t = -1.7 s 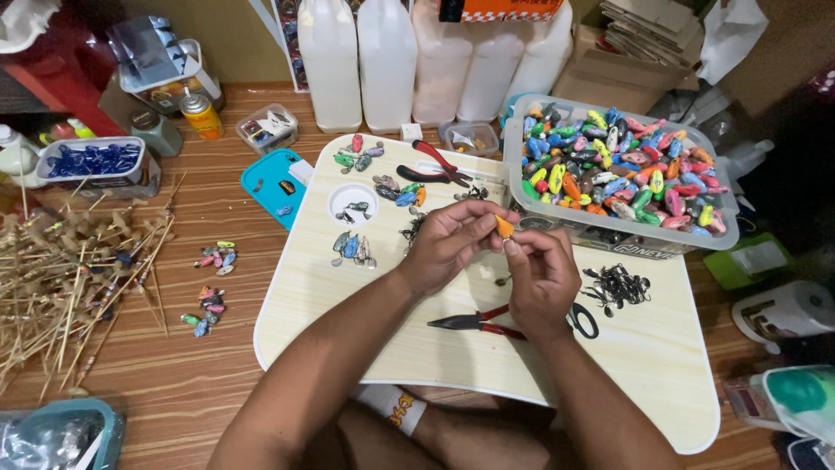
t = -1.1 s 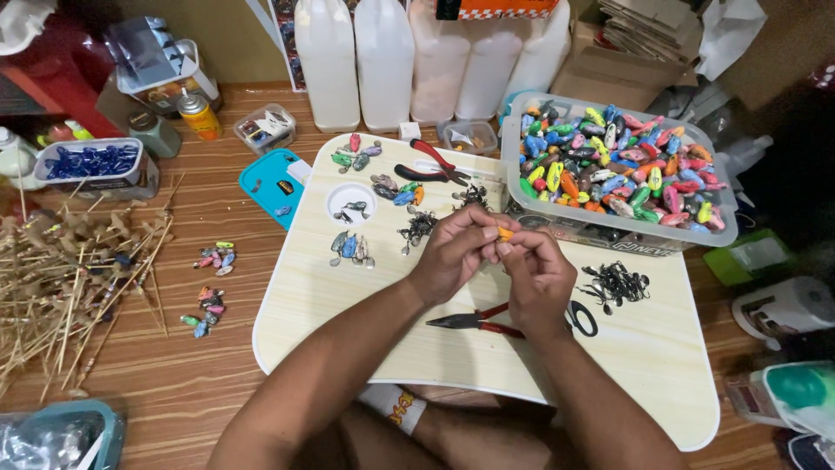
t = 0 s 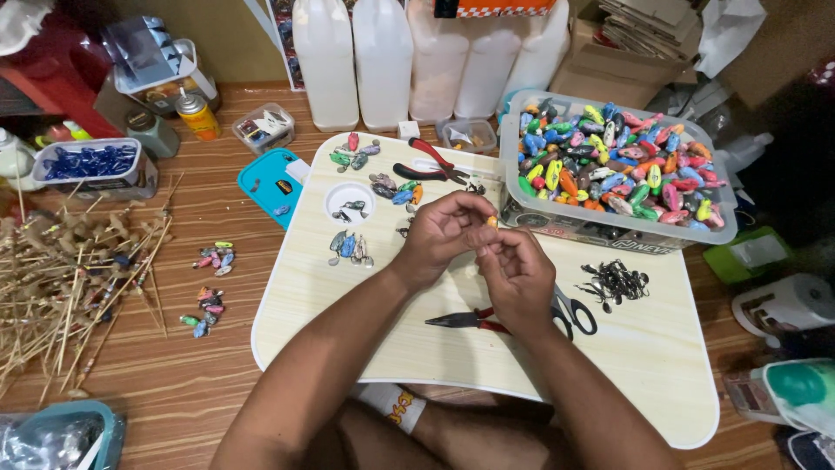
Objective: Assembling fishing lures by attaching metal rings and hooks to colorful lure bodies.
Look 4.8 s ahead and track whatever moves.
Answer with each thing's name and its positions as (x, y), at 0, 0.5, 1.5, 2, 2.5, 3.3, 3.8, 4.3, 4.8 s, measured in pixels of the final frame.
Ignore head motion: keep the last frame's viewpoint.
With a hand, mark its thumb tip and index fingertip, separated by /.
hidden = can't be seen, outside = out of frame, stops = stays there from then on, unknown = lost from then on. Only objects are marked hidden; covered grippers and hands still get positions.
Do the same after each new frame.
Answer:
left hand: (492, 231)/(493, 209) (493, 233)/(519, 219) (476, 206)/(488, 187) (480, 212)/(501, 199) (481, 214)/(502, 203) (485, 216)/(502, 206) (486, 219)/(504, 210) (485, 221)/(504, 212) (489, 226)/(508, 220)
right hand: (483, 248)/(487, 238) (491, 236)/(495, 232) (503, 237)/(500, 212) (500, 237)/(501, 225) (504, 238)/(504, 231) (504, 237)/(504, 230) (505, 237)/(504, 231) (509, 243)/(507, 236) (509, 244)/(509, 240)

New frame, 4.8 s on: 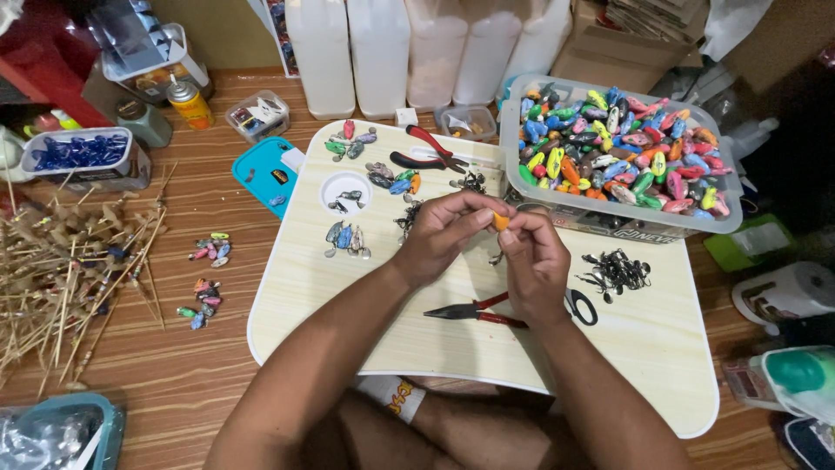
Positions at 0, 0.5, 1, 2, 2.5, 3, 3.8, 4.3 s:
orange fishing lure: (500, 221) (503, 221) (486, 199) (494, 212) (488, 222) (490, 229) (487, 227) (484, 236)
left hand: (486, 215)/(505, 209) (496, 217)/(507, 213) (497, 214)/(486, 185) (491, 218)/(497, 198) (497, 226)/(499, 211) (498, 242)/(499, 220) (496, 236)/(497, 221) (492, 247)/(495, 238)
right hand: (507, 233)/(507, 229) (503, 233)/(501, 228) (484, 235)/(487, 223) (501, 223)/(502, 209) (571, 203)/(595, 186) (509, 229)/(507, 225) (517, 228)/(514, 223) (520, 243)/(518, 247)

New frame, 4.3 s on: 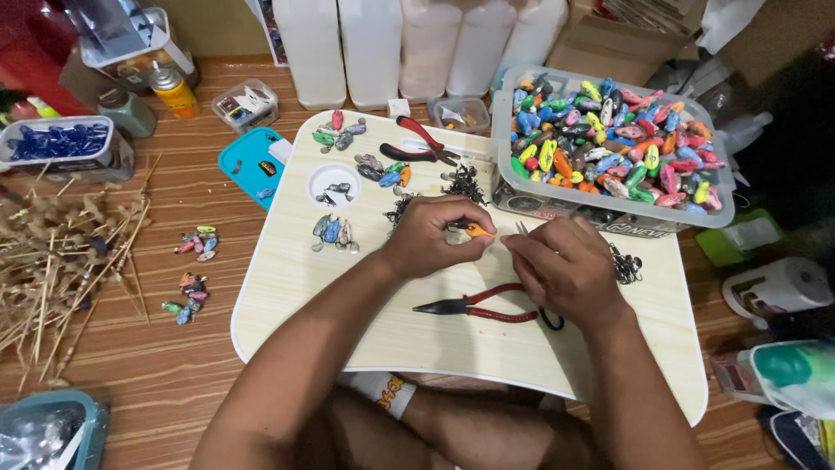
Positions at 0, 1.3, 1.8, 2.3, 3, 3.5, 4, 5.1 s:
orange fishing lure: (478, 231) (478, 230) (505, 216) (513, 216) (518, 216) (507, 223) (509, 215) (518, 221)
left hand: (485, 241)/(489, 232) (486, 244)/(486, 229) (481, 205)/(485, 186) (484, 222)/(489, 203) (486, 220)/(482, 196) (483, 220)/(488, 210) (491, 221)/(494, 215) (488, 213)/(501, 202)
right hand: (515, 238)/(512, 242) (509, 246)/(501, 226) (523, 223)/(521, 218) (519, 221)/(523, 208) (523, 221)/(526, 207) (516, 227)/(513, 217) (520, 226)/(513, 222) (517, 225)/(520, 207)

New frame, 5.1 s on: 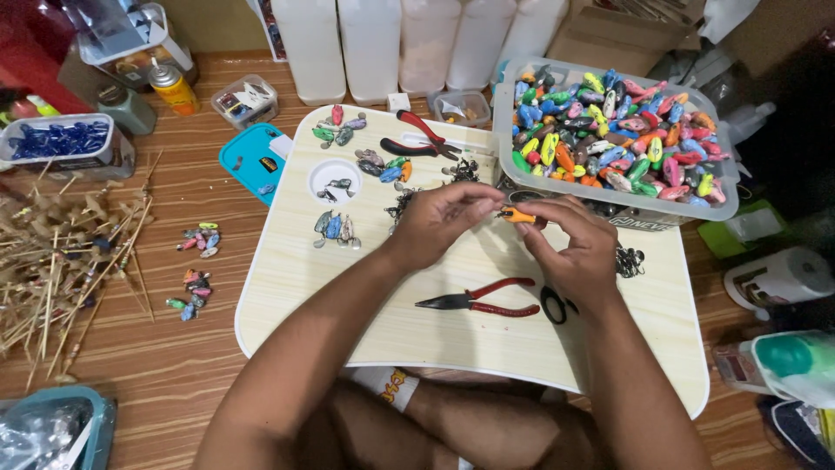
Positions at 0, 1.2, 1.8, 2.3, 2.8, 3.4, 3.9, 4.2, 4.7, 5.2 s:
orange fishing lure: (518, 215) (510, 211) (496, 213) (503, 220) (494, 234) (505, 233) (498, 235) (502, 231) stops
left hand: (488, 208)/(501, 196) (484, 212)/(491, 203) (500, 228)/(503, 189) (494, 228)/(504, 212) (491, 226)/(500, 218) (499, 230)/(503, 215) (496, 225)/(501, 219) (500, 222)/(502, 220) (503, 231)/(506, 219) (500, 235)/(499, 228)
right hand: (517, 220)/(519, 202) (535, 207)/(535, 202) (519, 214)/(517, 208) (514, 216)/(512, 212) (512, 227)/(513, 225) (524, 218)/(523, 217) stops

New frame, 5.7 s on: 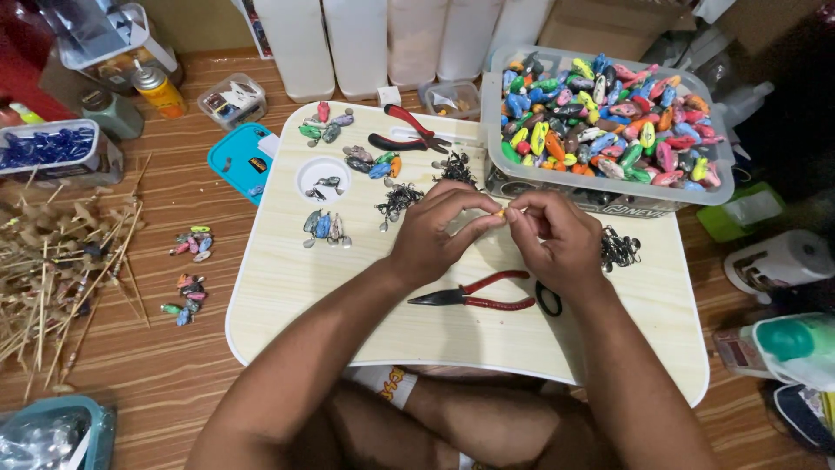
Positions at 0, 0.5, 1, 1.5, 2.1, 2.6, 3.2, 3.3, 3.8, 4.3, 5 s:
orange fishing lure: (504, 213) (496, 216) (500, 217) (503, 215) (492, 212) (471, 188) (488, 201) (489, 202) (486, 204) (489, 216) (495, 213)
left hand: (495, 222)/(494, 211) (491, 219)/(486, 205) (492, 221)/(498, 208) (496, 216)/(499, 215) (493, 221)/(484, 207) (468, 188)/(450, 183) (480, 200)/(466, 187) (486, 203)/(461, 187) (481, 204)/(468, 183) (478, 207)/(482, 206) (483, 207)/(495, 197)
right hand: (513, 209)/(515, 204) (510, 210)/(510, 206) (513, 209)/(512, 202) (518, 207)/(515, 205) (515, 206)/(514, 199) (504, 214)/(502, 208) (495, 216)/(498, 212) (499, 212)/(499, 211) (507, 211)/(502, 208) (505, 221)/(504, 204) (507, 221)/(509, 202)

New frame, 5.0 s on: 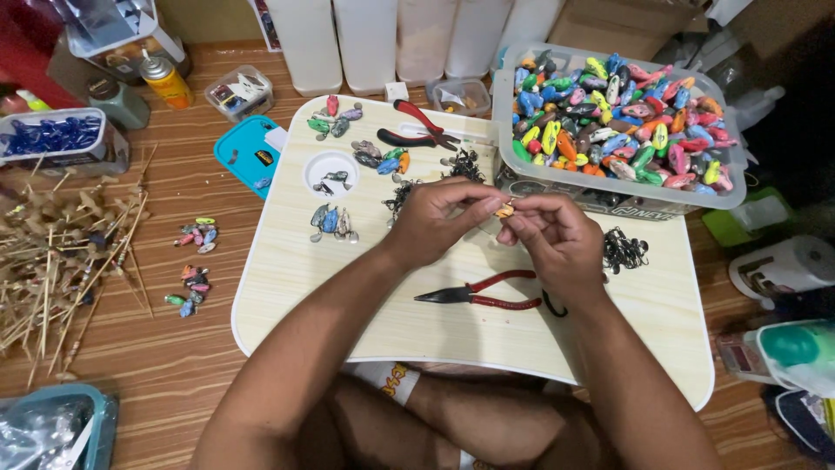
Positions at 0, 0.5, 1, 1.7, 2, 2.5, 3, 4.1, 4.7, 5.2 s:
orange fishing lure: (504, 210) (505, 207) (506, 210) (505, 206) (505, 209) (504, 213) (503, 207) (484, 205) (486, 210) (486, 213)
red-handled needle-nose pliers: (470, 294) (470, 294) (470, 294) (470, 294) (470, 294) (470, 294) (470, 294) (544, 253) (545, 233) (548, 233)
left hand: (492, 204)/(505, 195) (499, 219)/(507, 195) (497, 222)/(506, 198) (488, 204)/(501, 185) (490, 211)/(507, 183) (494, 217)/(506, 200) (486, 203)/(502, 186) (488, 225)/(498, 192) (490, 233)/(496, 208) (489, 234)/(492, 213)
right hand: (515, 219)/(517, 200) (518, 219)/(525, 198) (514, 222)/(525, 200) (506, 230)/(524, 214) (508, 227)/(524, 211) (509, 226)/(520, 210) (506, 223)/(524, 209) (570, 284)/(562, 283) (559, 255)/(554, 229) (573, 253)/(560, 224)

